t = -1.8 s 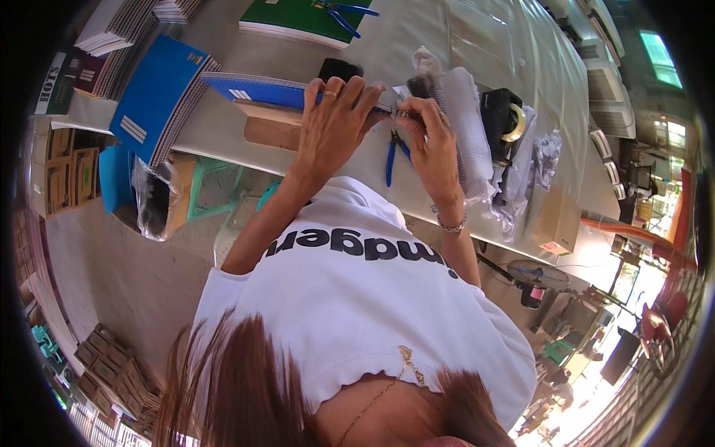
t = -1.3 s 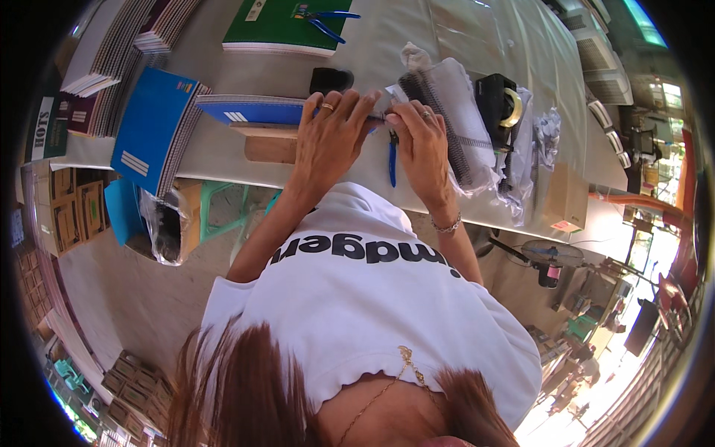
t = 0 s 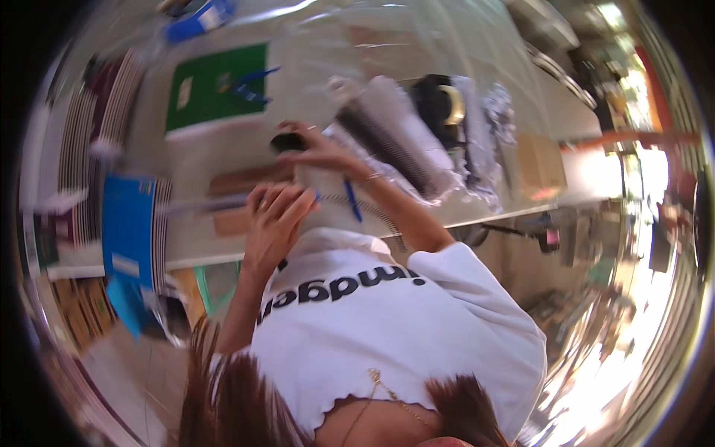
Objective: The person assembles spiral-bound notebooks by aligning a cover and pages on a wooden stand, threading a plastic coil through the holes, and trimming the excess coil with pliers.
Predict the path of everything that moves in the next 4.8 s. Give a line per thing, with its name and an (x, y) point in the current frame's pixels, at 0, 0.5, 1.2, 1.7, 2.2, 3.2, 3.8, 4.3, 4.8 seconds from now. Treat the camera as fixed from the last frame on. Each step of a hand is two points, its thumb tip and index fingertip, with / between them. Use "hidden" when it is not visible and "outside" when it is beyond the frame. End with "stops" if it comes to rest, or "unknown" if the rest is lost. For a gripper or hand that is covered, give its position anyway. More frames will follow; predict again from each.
dark blue notebook: (232, 202) (226, 199) (227, 210) (220, 208) (212, 212) (200, 219) (230, 214) (235, 213) (228, 211)
black rubber pad: (288, 143) (325, 180) (308, 180) (305, 189) (292, 198) (278, 237) (263, 211) (233, 214) (221, 212)
black spiral coil: (355, 208) (367, 193) (351, 184) (347, 187) (335, 194) (352, 214) (310, 209) (308, 206) (292, 204)
left hand: (311, 212)/(310, 197) (323, 199)/(316, 184) (309, 198)/(282, 186) (306, 200)/(283, 190) (300, 208)/(276, 195) (289, 213)/(244, 177) (263, 218)/(207, 194) (237, 216)/(208, 209) (244, 214)/(202, 205)
right hand: (285, 156)/(282, 128) (363, 164)/(317, 151) (325, 186)/(305, 166) (321, 196)/(299, 173) (317, 202)/(293, 181) (294, 241)/(258, 210) (268, 223)/(242, 198) (250, 239)/(223, 209) (235, 231)/(212, 202)

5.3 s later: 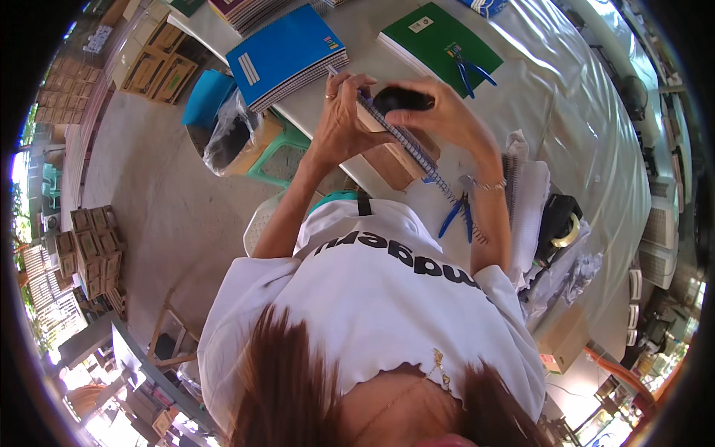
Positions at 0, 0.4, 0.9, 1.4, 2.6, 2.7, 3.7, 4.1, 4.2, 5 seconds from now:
dark blue notebook: (385, 123) (388, 126) (392, 124) (392, 121) (403, 137) (400, 136) (415, 140) (408, 136) (412, 137) (275, 50)
black rubber pad: (402, 101) (400, 105) (395, 83) (390, 73) (362, 74) stops
blue-handled pliers: (459, 213) (459, 213) (459, 213) (459, 213) (463, 218) (458, 229) (355, 138) (431, 195) (467, 222) (473, 222)
black spiral coil: (425, 163) (424, 163) (428, 151) (419, 149) (414, 134) (415, 138) (426, 133) (419, 130) (423, 131) (299, 65)
left hand: (392, 137)/(376, 80) (388, 137)/(372, 64) (363, 103)/(352, 64) (356, 89)/(356, 62) (363, 107)/(366, 94) (359, 108)/(365, 99) (359, 107)/(377, 99) (362, 106)/(376, 94) (366, 107)/(377, 97) (321, 6)/(337, 1)
right hand: (393, 129)/(388, 96) (399, 114)/(395, 102) (389, 106)/(394, 92) (376, 90)/(377, 78) (451, 220)/(474, 221) (447, 225)/(470, 228) (333, 139)/(360, 124) (410, 192)/(434, 179) (445, 212)/(467, 205) (462, 214)/(479, 211)

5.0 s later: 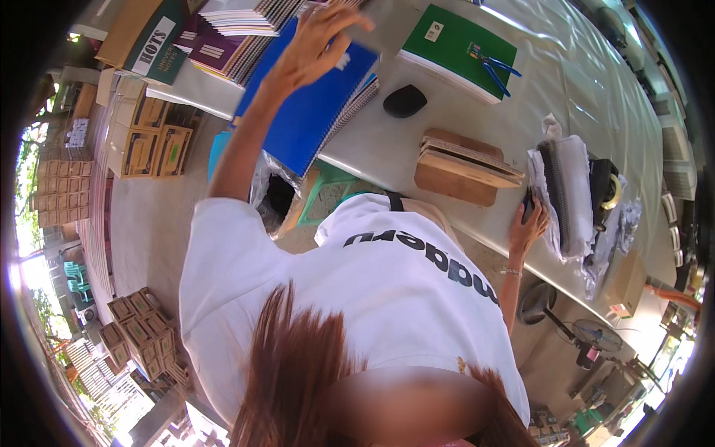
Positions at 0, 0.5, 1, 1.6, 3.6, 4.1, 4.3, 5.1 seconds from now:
green notebook: (459, 51) (459, 51) (459, 51) (457, 52) (507, 108) (474, 117) (478, 116) (483, 120)
black rubber pad: (404, 102) (404, 102) (404, 102) (404, 102) (404, 102) (404, 102) (393, 93) (524, 128)
left hand: (347, 38)/(361, 30) (333, 92)/(332, 66) (430, 79)/(436, 58) (456, 85)/(467, 72) (537, 116)/(554, 111) (495, 127)/(500, 118) (497, 136)/(501, 118) (540, 162)/(522, 136)
right hand: (521, 205)/(535, 197) (522, 207)/(535, 199) (507, 192)/(529, 179) (476, 145)/(495, 124) (513, 150)/(516, 146) (459, 82)/(447, 73) (400, 97)/(387, 70) (541, 156)/(547, 139)

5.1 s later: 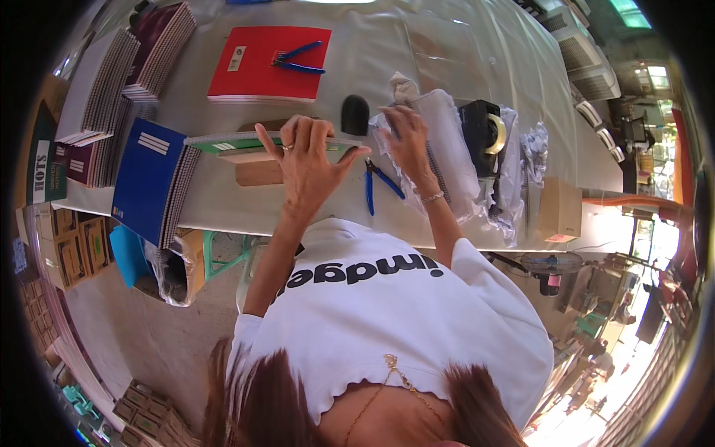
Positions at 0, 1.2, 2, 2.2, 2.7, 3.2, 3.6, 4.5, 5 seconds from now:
green notebook: (274, 145) (271, 146) (267, 138) (267, 140) (264, 140) (264, 139) (264, 139) (254, 139) (251, 143)
black spiral coil: hidden hidden (395, 138) (376, 135) (372, 140) (375, 142) (368, 138) (383, 185) (379, 168)
left hand: (365, 152)/(330, 136) (355, 149)/(330, 142) (358, 141)/(335, 131) (356, 143)/(337, 131) (355, 146)/(339, 132) (356, 146)/(338, 132) (355, 143)/(337, 129) (338, 168)/(342, 156) (340, 160)/(343, 144)
right hand: (388, 131)/(388, 111) (519, 197)/(521, 197) (397, 139)/(399, 125) (370, 145)/(374, 129) (369, 146)/(372, 134) (372, 146)/(371, 136) (369, 146)/(366, 135) (351, 134)/(334, 107) (357, 123)/(336, 107)

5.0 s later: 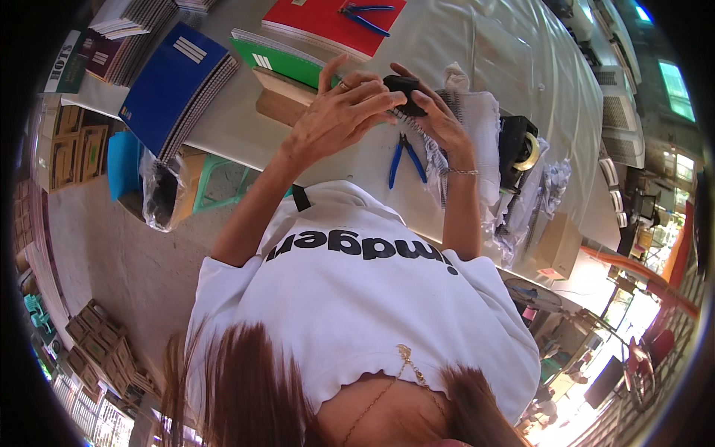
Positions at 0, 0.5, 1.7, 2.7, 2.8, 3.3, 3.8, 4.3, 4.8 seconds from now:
green notebook: (304, 70) (304, 74) (307, 81) (308, 81) (306, 85) (307, 84) (312, 87) (321, 84) (328, 77)
black rubber pad: (406, 95) (422, 100) (412, 92) (376, 85) (377, 101) (358, 82) (351, 69) (368, 44) (355, 37)
black spiral coil: (425, 140) (426, 134) (421, 139) (419, 129) (421, 138) (407, 141) (407, 131) (397, 112) (390, 90)
left hand: (388, 119)/(398, 104) (396, 115)/(382, 88) (377, 117)/(351, 80) (365, 111)/(352, 66) (364, 110)/(351, 64) (355, 110)/(343, 46) (338, 95)/(316, 43) (330, 79)/(298, 45) (334, 70)/(307, 34)
right hand: (415, 91)/(396, 70) (445, 99)/(415, 82) (454, 100)/(425, 87) (383, 94)/(389, 102) (378, 95)/(385, 102) (359, 85)/(363, 84) (353, 64)/(358, 65) (354, 52)/(365, 57) (349, 16)/(356, 42)

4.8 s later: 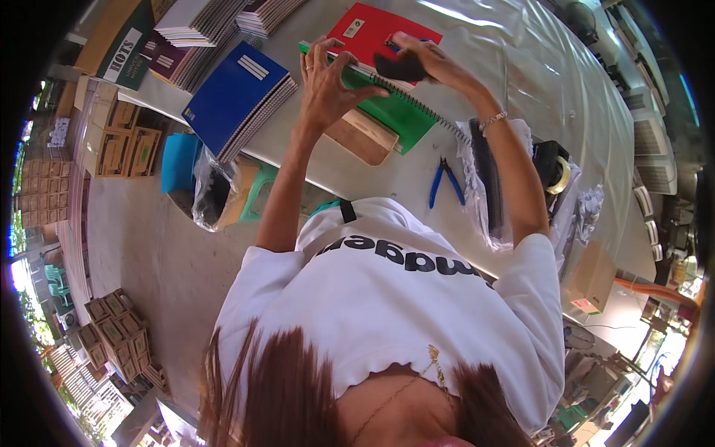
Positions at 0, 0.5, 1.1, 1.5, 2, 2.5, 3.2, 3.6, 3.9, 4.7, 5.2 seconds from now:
green notebook: (377, 101) (369, 106) (371, 107) (368, 107) (366, 101) (364, 100) (362, 100) (363, 100) (362, 102) (354, 114) (353, 114)
black rubber pad: (399, 66) (386, 66) (375, 71) (371, 56) (375, 52) (365, 66) (352, 40) (336, 57) (338, 61) (368, 75) (368, 75)
blue-handled pliers: (446, 180) (446, 180) (446, 180) (446, 180) (446, 180) (446, 180) (446, 180) (446, 180) (446, 180) (444, 178) (308, 123)
black spiral coil: (430, 114) (424, 127) (426, 132) (414, 125) (406, 112) (398, 111) (391, 104) (388, 106) (384, 106) (372, 118) (376, 113)
left hand: (382, 94)/(359, 61) (369, 98)/(346, 65) (356, 95)/(335, 66) (346, 87)/(323, 52) (334, 74)/(312, 39) (329, 67)/(319, 40) (321, 66)/(316, 39) (320, 67)/(319, 39) (320, 68)/(321, 39) (319, 110)/(321, 96) (316, 109)/(324, 95)
right hand: (393, 47)/(400, 70) (373, 47)/(381, 73) (370, 50)/(388, 72) (366, 47)/(376, 64) (373, 47)/(383, 50) (360, 51)/(362, 57) (351, 45)/(351, 51) (342, 48)/(346, 55) (348, 43)/(357, 57) (442, 187)/(459, 177) (327, 157)/(339, 122)

